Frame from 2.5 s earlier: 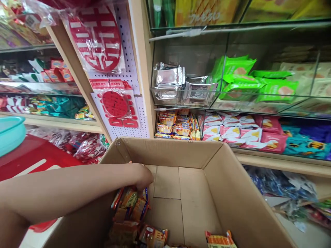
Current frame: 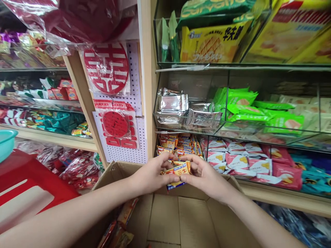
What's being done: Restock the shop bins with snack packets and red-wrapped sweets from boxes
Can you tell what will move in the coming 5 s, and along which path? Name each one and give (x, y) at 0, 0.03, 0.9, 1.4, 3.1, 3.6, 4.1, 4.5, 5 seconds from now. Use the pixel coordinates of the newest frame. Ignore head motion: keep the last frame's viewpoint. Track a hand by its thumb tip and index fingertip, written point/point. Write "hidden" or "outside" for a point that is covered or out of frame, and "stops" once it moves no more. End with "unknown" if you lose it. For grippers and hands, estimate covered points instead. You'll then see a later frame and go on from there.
orange and yellow biscuit packet: hidden hidden hidden hidden hidden hidden outside (187, 163) (187, 176)
left hand: (180, 177)/(178, 164) (179, 172)/(178, 161) (174, 156)/(176, 155) (175, 157)/(175, 158) (173, 156)/(174, 158) (174, 157)/(175, 158) (172, 156)/(176, 155) (181, 172)/(181, 147) (183, 178)/(188, 156)
right hand: (182, 174)/(183, 163) (185, 169)/(185, 159) (187, 133)/(187, 131) (187, 134)/(187, 130) (182, 139)/(184, 137) unknown

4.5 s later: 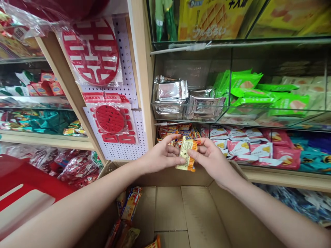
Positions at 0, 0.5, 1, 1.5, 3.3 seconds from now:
orange and yellow biscuit packet: (187, 154) (189, 165) (193, 161) (183, 164) hidden
left hand: (185, 163)/(182, 137) (187, 169)/(190, 146) (187, 175)/(194, 150) (182, 149)/(177, 135) (172, 153)/(174, 156)
right hand: (190, 149)/(192, 143) (197, 153)/(196, 158) (202, 149)/(197, 152) (193, 180)/(187, 174) (189, 126)/(190, 125)

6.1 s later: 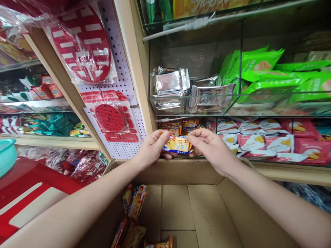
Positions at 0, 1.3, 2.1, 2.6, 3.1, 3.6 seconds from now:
orange and blue biscuit packet: (177, 144) (176, 144) (185, 138) (190, 125) stops
left hand: (172, 132)/(175, 135) (167, 132)/(165, 143) (169, 134)/(169, 142) (177, 143)/(172, 153) (178, 148)/(175, 154) (179, 149)/(176, 154)
right hand: (187, 139)/(188, 137) (183, 145)/(186, 139) (190, 139)/(191, 134) (203, 127)/(197, 123) unknown

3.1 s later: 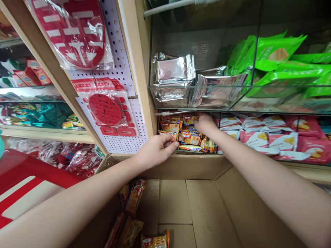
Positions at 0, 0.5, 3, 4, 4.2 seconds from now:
left hand: (179, 144)/(175, 150) (179, 145)/(176, 150) (180, 147)/(177, 151) (183, 149)/(185, 140) (183, 150)/(185, 142)

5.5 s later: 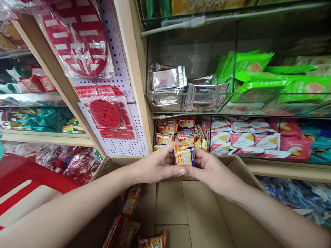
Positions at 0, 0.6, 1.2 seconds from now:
orange and blue biscuit packet: (184, 156) (178, 167) (198, 129)
left hand: (186, 171)/(191, 149) (175, 184)/(185, 142) (170, 146)/(172, 135)
right hand: (182, 168)/(178, 155) (185, 169)/(184, 155) (200, 133)/(204, 131)

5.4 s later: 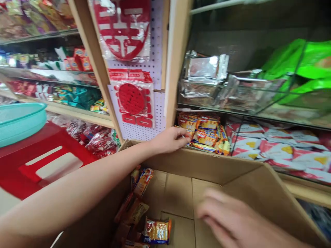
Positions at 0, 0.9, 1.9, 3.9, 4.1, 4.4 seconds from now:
orange and blue biscuit packet: (157, 231) (192, 154) (221, 124) (215, 122) stops
left hand: (192, 140)/(190, 145) (190, 123)/(192, 133) (196, 137)/(195, 125) (199, 146)/(196, 147) (198, 133)/(195, 142) (196, 123)/(195, 134)

